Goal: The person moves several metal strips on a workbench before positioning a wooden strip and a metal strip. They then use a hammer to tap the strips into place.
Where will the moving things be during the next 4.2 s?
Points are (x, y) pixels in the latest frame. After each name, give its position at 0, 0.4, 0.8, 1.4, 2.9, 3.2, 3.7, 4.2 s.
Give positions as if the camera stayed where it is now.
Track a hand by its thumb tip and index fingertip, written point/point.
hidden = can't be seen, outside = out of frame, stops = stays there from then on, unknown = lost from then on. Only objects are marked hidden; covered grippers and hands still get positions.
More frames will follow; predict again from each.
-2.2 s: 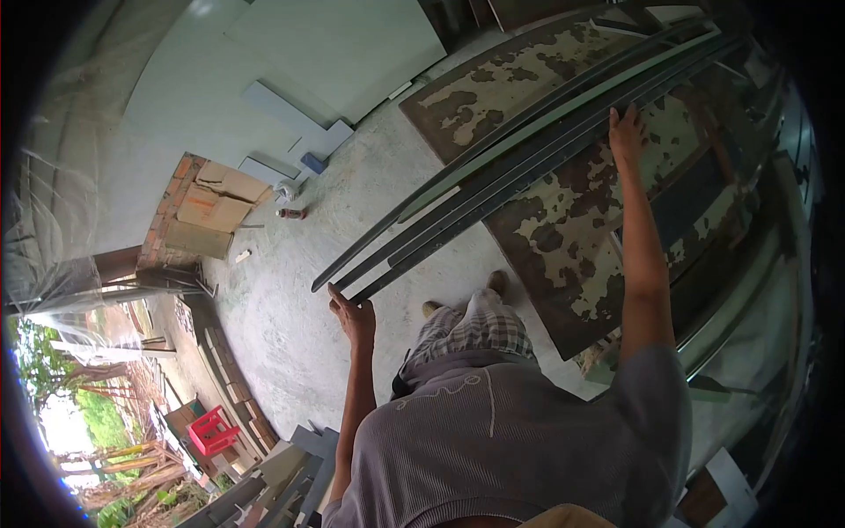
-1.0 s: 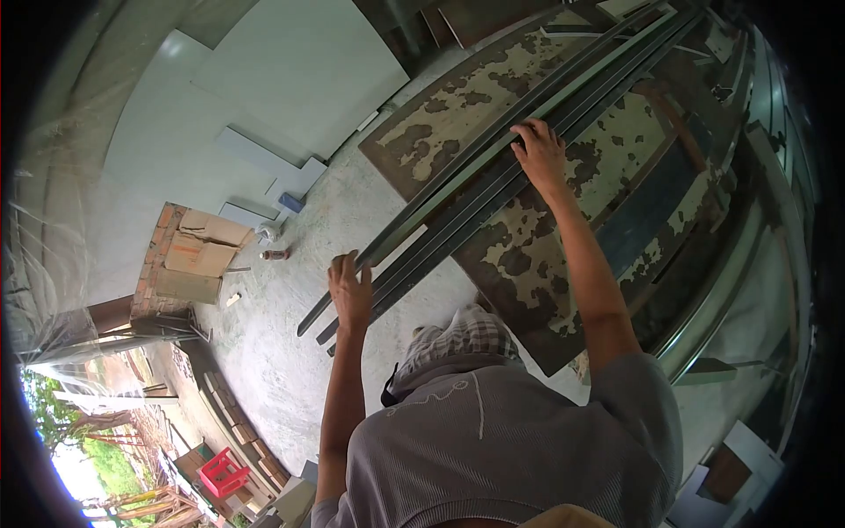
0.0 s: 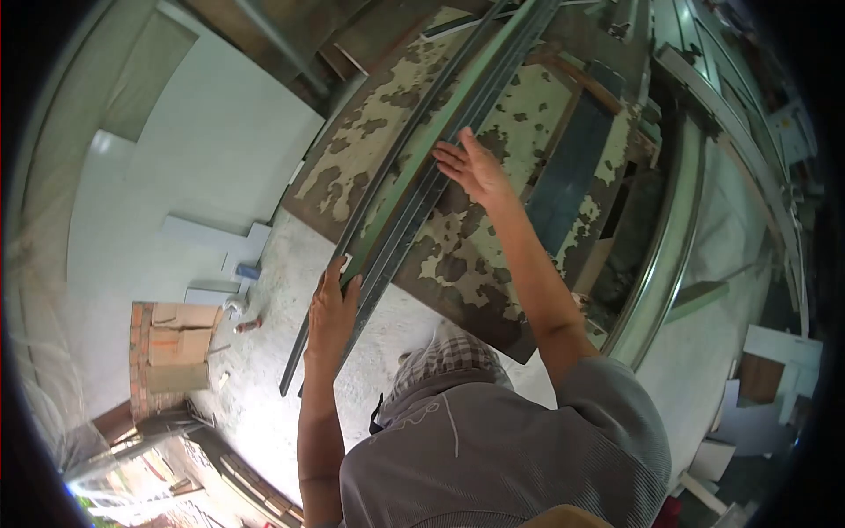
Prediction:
long wooden strip with green edge: (436, 129) (422, 133) (433, 141) (428, 187) (475, 327) (526, 328) (601, 309) (606, 295)
left hand: (357, 276)/(345, 266) (341, 281)/(332, 278) (336, 338)/(328, 332) (334, 405)/(324, 409) (390, 430)/(387, 410) (456, 440)/(453, 400) (554, 384)/(553, 345) (585, 346)/(576, 311)
right hand: (471, 129)/(455, 132) (439, 112)/(421, 122) (423, 149)/(411, 155) (388, 246)/(387, 249) (455, 388)/(472, 352) (466, 438)/(450, 407) (506, 460)/(506, 438) (507, 446)/(500, 430)

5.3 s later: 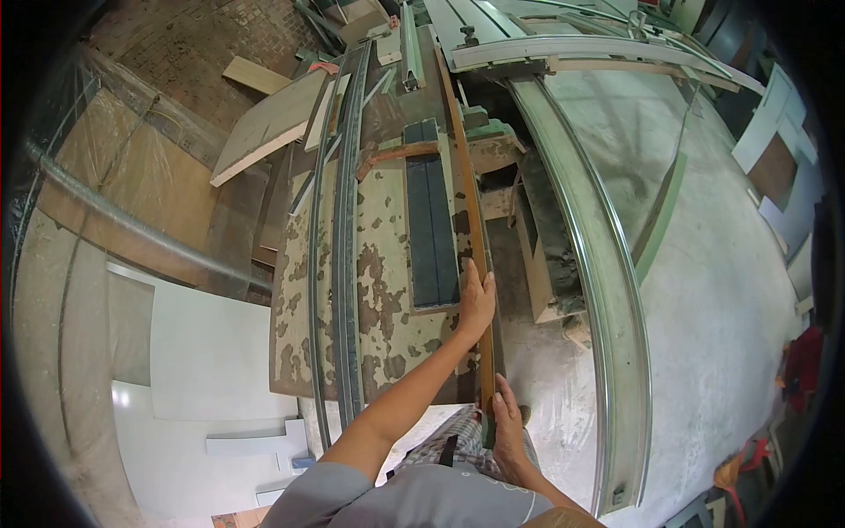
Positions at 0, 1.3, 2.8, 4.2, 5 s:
long wooden strip with green edge: (473, 205) (452, 154) (459, 107) (453, 88) (452, 82)
left hand: (490, 274)/(469, 261) (472, 210)/(456, 204) (471, 151)/(454, 146) (465, 120)/(449, 118) (467, 118)/(455, 110)
right hand: (496, 395)/(497, 377) (484, 304)/(479, 299) (492, 216)/(483, 217) (464, 186)/(473, 166) (468, 166)/(467, 145)

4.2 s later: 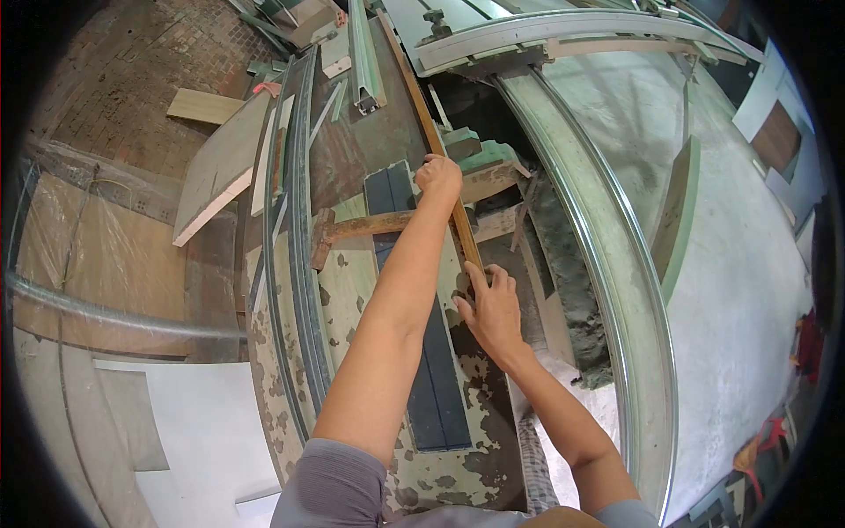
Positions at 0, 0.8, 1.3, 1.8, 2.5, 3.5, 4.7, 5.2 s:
long wooden strip with green edge: (425, 119) (424, 110) (413, 104) (425, 114) (415, 100) (369, 417) (293, 495) outside
left hand: (449, 161)/(426, 157) (454, 163)/(432, 148) (444, 151)/(438, 146) (434, 126)/(428, 122) (436, 125)/(428, 117) (406, 451)/(389, 421) (340, 501)/(322, 493) outside
right hand: (463, 297)/(474, 262) (465, 245)/(459, 212) (444, 183)/(443, 172) (437, 154)/(437, 148) (438, 152)/(438, 145) outside/(419, 525) outside outside

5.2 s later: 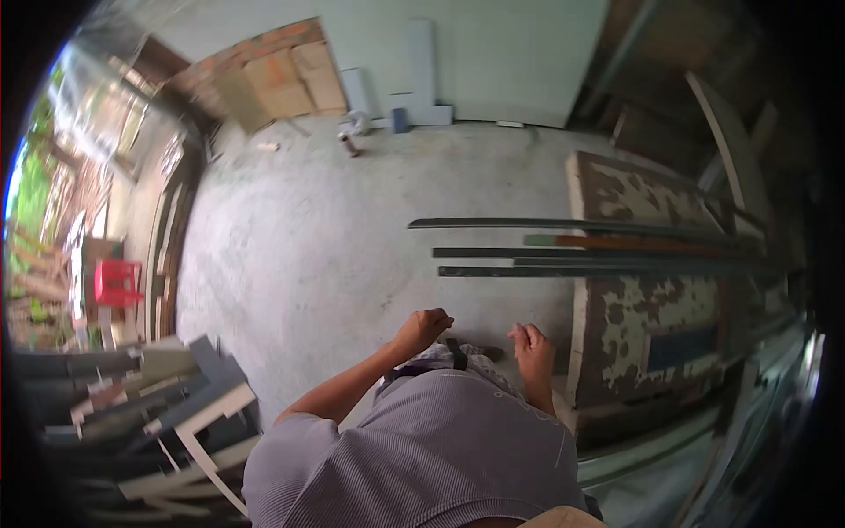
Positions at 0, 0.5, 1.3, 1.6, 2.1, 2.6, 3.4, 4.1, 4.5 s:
long dark metal strip: (614, 256) (614, 256) (614, 256) (614, 256) (614, 256) (614, 256) (590, 258) (606, 257) (606, 257)
left hand: (452, 320)/(449, 321) (350, 290)/(347, 274) (325, 282)/(327, 287) (353, 278)/(350, 289) (393, 284)/(388, 282) (468, 248)/(467, 244) (510, 260)/(518, 244) (504, 275)/(510, 248) (496, 273)/(503, 246)
right hand: (515, 327)/(515, 335) (400, 277)/(398, 273) (425, 230)/(422, 230) (448, 233)/(447, 238) (470, 258)/(471, 269) (546, 286)/(540, 295) (526, 307)/(516, 314) (496, 334)/(487, 336) (494, 326)/(488, 328)

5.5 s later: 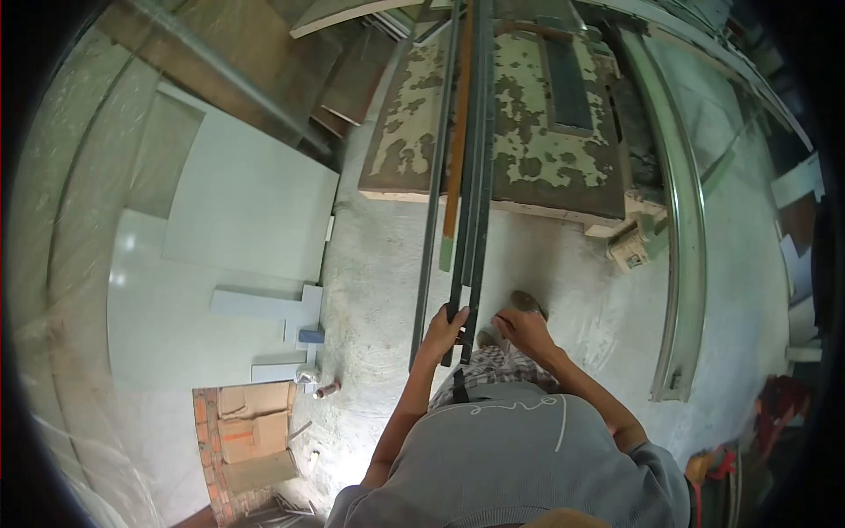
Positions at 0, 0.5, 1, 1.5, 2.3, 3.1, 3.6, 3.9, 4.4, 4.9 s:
long dark metal strip: (469, 152) (464, 151) (461, 146) (466, 119) (502, 47) stops
hammer with wooden handle: (528, 28) (528, 28) (528, 28) (528, 28) (528, 28) (519, 25) (556, 44) (601, 79) (637, 161) (630, 159)
left hand: (468, 306)/(464, 311) (458, 304)/(458, 308) (444, 302)/(447, 310) (451, 258)/(431, 245) (516, 126)/(496, 117) (491, 110)/(489, 116) (505, 107)/(497, 112) (553, 83)/(534, 70) (589, 87)/(558, 62) (581, 96)/(553, 72)
right hand: (498, 320)/(500, 321) (495, 320)/(497, 319) (500, 292)/(502, 292) (526, 192)/(524, 191) (557, 53)/(554, 50) (541, 32)/(542, 26) (575, 66)/(582, 66) (614, 109)/(618, 109) (640, 194)/(643, 190) (635, 191)/(638, 189)

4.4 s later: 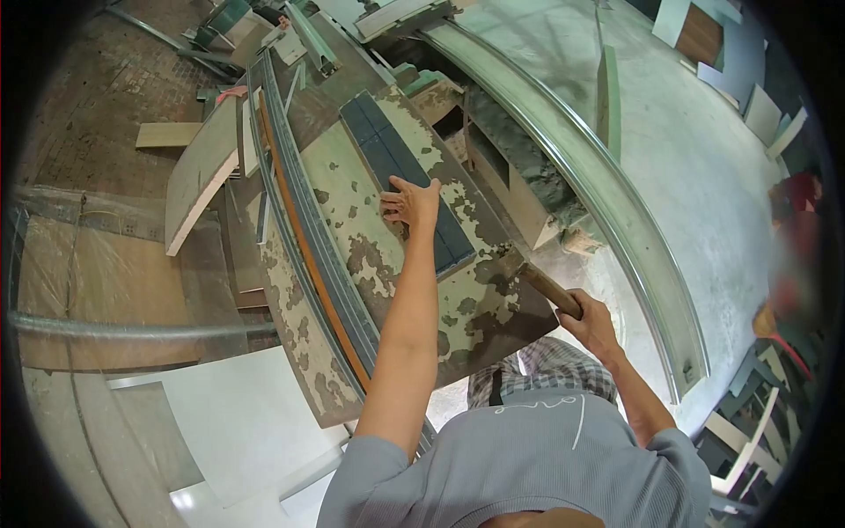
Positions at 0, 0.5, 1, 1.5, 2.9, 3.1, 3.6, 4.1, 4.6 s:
hammer with wooden handle: (540, 281) (532, 286) (506, 274) (490, 262) (433, 221) (413, 214) (365, 173) stops
wide dark blue-grey panel: (400, 174) (403, 191) (416, 232) (420, 241) (406, 258) (400, 252) (389, 247) stops
left hand: (438, 184)/(388, 179) (437, 205)/(391, 200) (458, 261)/(410, 255) (492, 347)/(441, 314) (493, 342)/(442, 316) (481, 332)/(431, 304) (493, 322)/(450, 280) (498, 304)/(461, 260) (493, 299)/(453, 255)
right hand: (561, 318)/(563, 299) (554, 318)/(557, 302) (536, 309)/(538, 293) (514, 293)/(521, 277) (461, 264)/(471, 259) (438, 254)/(450, 250) (383, 208)/(397, 205) (380, 203)/(393, 200) (374, 205)/(387, 201)

